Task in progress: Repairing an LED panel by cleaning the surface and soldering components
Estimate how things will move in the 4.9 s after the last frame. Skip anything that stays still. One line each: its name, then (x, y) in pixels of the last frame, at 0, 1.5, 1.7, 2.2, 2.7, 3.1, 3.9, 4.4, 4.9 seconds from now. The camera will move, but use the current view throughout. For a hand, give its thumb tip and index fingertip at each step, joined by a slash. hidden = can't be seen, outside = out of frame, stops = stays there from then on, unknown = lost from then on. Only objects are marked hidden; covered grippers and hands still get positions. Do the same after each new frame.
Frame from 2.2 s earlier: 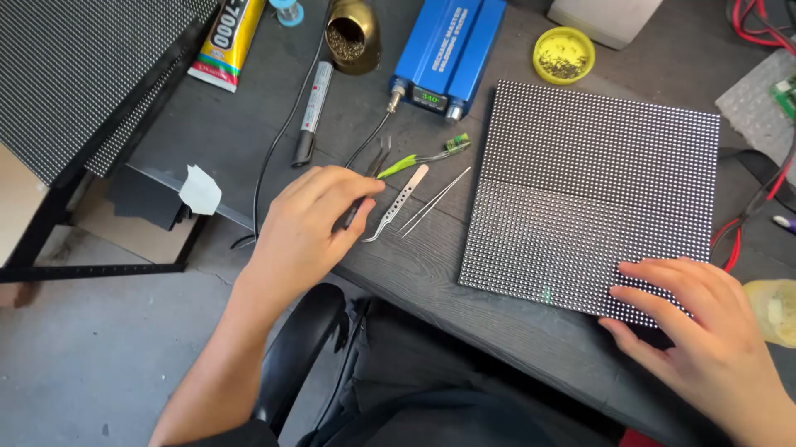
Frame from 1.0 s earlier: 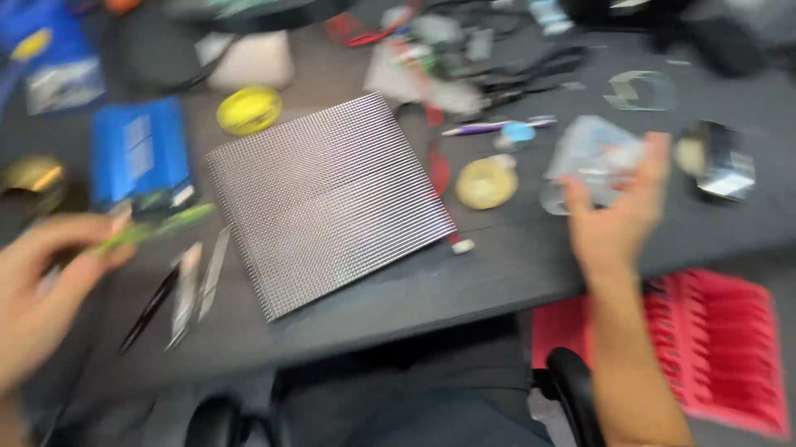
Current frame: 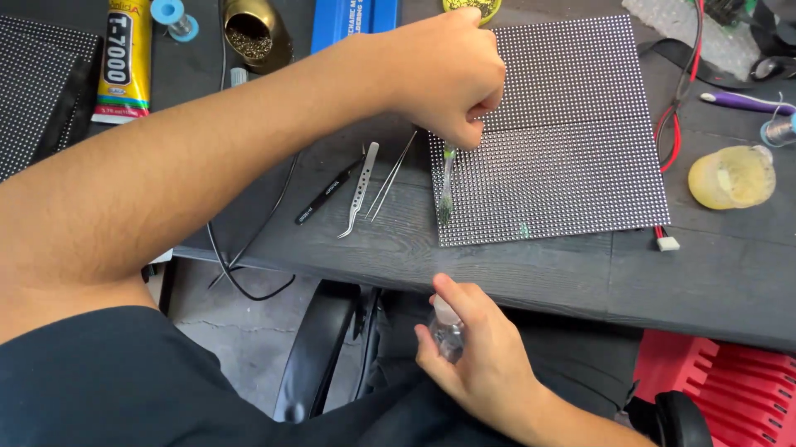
green and clear toothbrush: (449, 159) (438, 166) (438, 170) (431, 174) (435, 131) (417, 94) (417, 81) (423, 94) (424, 95)
small clear spray bottle: (448, 330) (488, 314) (489, 314) (490, 314) (488, 312) (493, 290) (471, 239) (486, 258) (494, 286)
left hand: (464, 124)/(445, 114) (455, 127)/(434, 131) (456, 130)/(437, 134) (451, 136)/(426, 145) (452, 81)/(425, 89) (415, 53)/(391, 43) (414, 37)/(399, 29) (432, 55)/(410, 53) (433, 53)/(410, 50)
right hand: (424, 329)/(442, 281) (463, 321)/(469, 256) (468, 320)/(471, 253) (467, 321)/(469, 252) (465, 320)/(469, 255) (464, 286)/(474, 211) (440, 229)/(442, 161) (460, 249)/(468, 180) (474, 290)/(469, 218)

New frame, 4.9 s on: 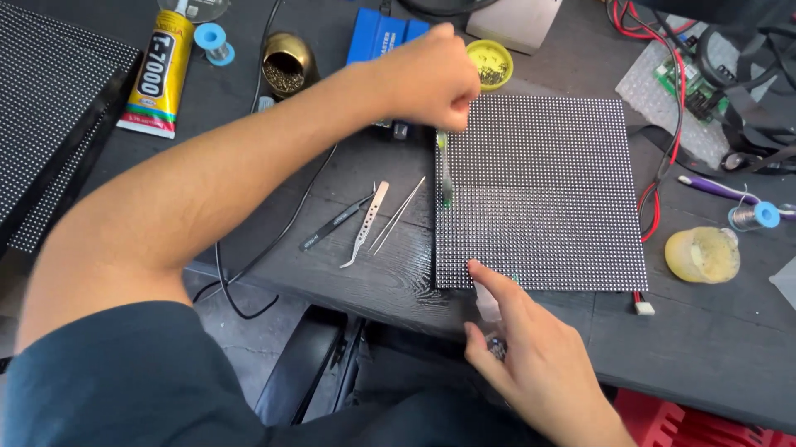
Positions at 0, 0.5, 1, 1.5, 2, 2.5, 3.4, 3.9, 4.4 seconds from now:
green and clear toothbrush: (443, 145) (442, 160) (446, 145) (447, 139) (489, 181) (509, 208) (506, 213) (508, 225) (513, 232)
small clear spray bottle: (494, 333) (493, 331) (496, 333) (497, 337) (572, 392) (554, 374) (588, 358) stops
left hand: (454, 108)/(435, 104) (453, 128)/(438, 127) (459, 112)/(443, 108) (456, 105)/(443, 102) (495, 143)/(475, 138) (518, 170)/(496, 174) (521, 173)/(500, 180) (523, 186)/(499, 192) (526, 190)/(503, 199)
right hand: (473, 334)/(475, 265) (471, 333)/(477, 267) (474, 334)/(479, 269) (476, 340)/(475, 275) (539, 388)/(570, 338) (533, 354)/(549, 302) (572, 337)/(572, 283) stops

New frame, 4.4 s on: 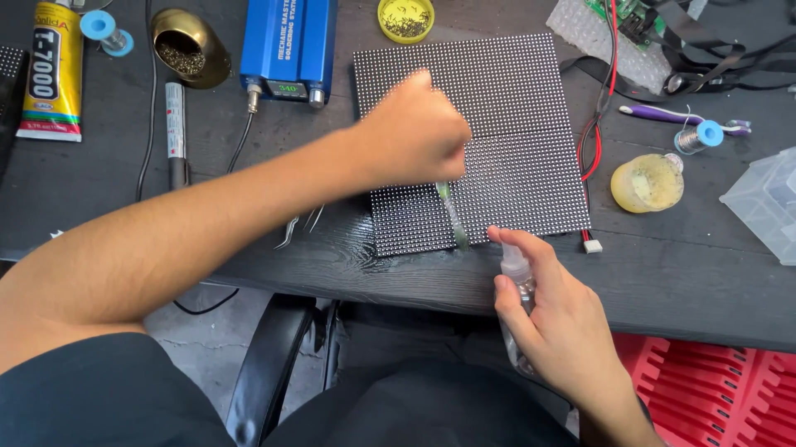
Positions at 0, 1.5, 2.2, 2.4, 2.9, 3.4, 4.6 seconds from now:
green and clear toothbrush: (444, 191) (444, 175) (439, 188) (439, 195) (438, 117) (386, 251) (703, 153)
small clear spray bottle: (519, 307) (519, 299) (519, 300) (519, 301) (521, 299) (710, 307) (699, 261)
left hand: (452, 146)/(428, 159) (453, 134)/(430, 140) (447, 150)/(421, 157) (446, 155)/(426, 165) (436, 63)/(411, 77) (383, 251)/(368, 240) (687, 146)/(713, 149)
right hand: (503, 284)/(499, 233) (503, 279)/(505, 236) (504, 279)/(507, 236) (504, 280)/(506, 237) (510, 278)/(511, 236) (783, 295)/outside outside

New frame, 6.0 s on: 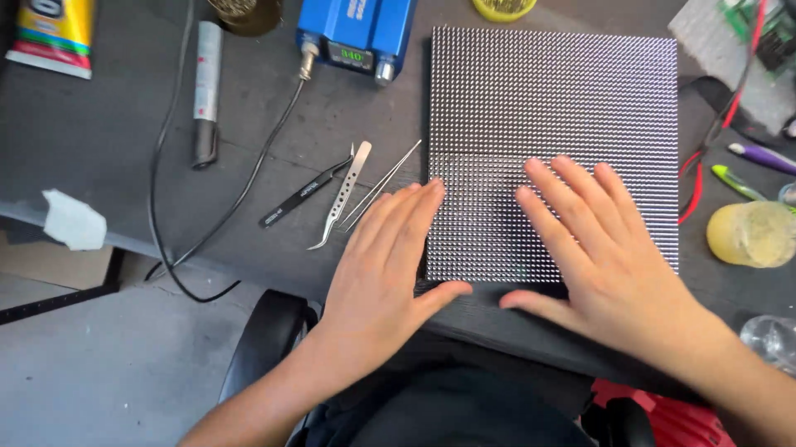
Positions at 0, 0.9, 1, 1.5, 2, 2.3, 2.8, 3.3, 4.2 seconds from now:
left hand: (472, 285)/(439, 191) (428, 245)/(426, 242) (417, 238)/(422, 233) (399, 242)/(423, 233) (400, 250)/(431, 236) (406, 253)/(435, 236) (409, 254)/(437, 235) (394, 251)/(421, 232) (400, 252)/(431, 235)
right hand: (499, 304)/(520, 193) (516, 277)/(524, 191) stops

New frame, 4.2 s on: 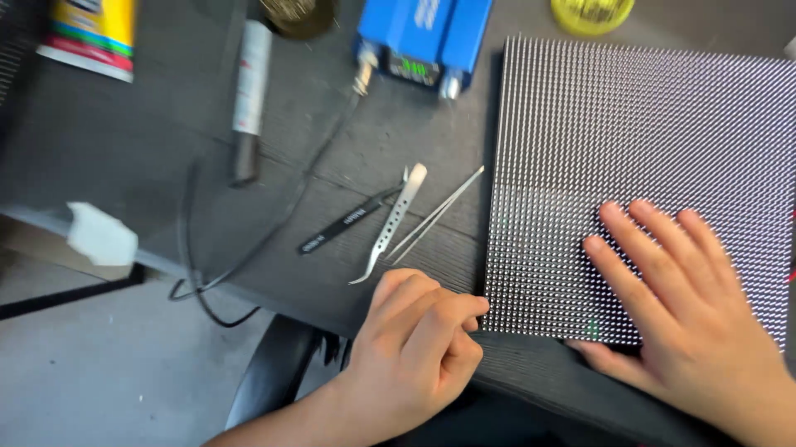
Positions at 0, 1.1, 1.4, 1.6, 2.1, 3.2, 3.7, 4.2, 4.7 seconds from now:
silver soldering station knob: (450, 87) (461, 127) (459, 128) (461, 132) (463, 131) (465, 145) (461, 137) (464, 154) (464, 154)
left hand: (438, 315)/(479, 305) (469, 135)/(428, 138) (473, 139)/(434, 140) (474, 141)/(437, 140) (476, 139)/(443, 148) (470, 151)/(441, 141) (467, 137)/(437, 134) (402, 91)/(386, 112) (408, 99)/(396, 129)
right hand: (572, 343)/(592, 240) (592, 382)/(617, 310) stops

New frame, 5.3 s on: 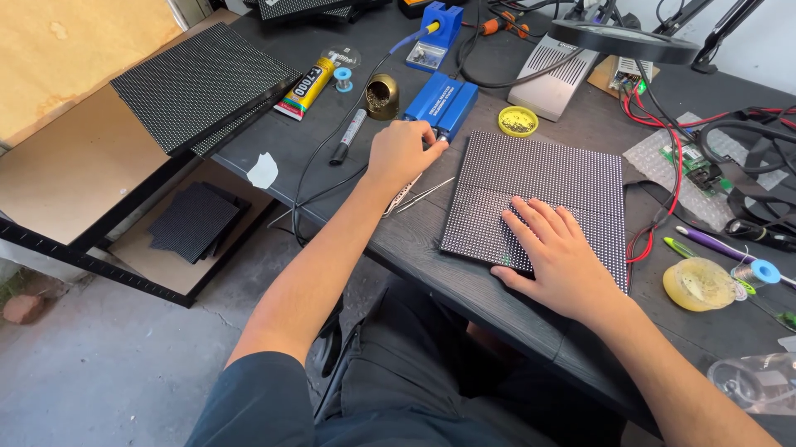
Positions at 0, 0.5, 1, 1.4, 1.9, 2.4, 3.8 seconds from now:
left hand: (444, 145)/(432, 146) (446, 144)/(431, 148) (412, 107)/(408, 123) (429, 123)/(427, 121) (443, 149)/(436, 138) (442, 146)/(438, 140) (431, 118)/(433, 114)

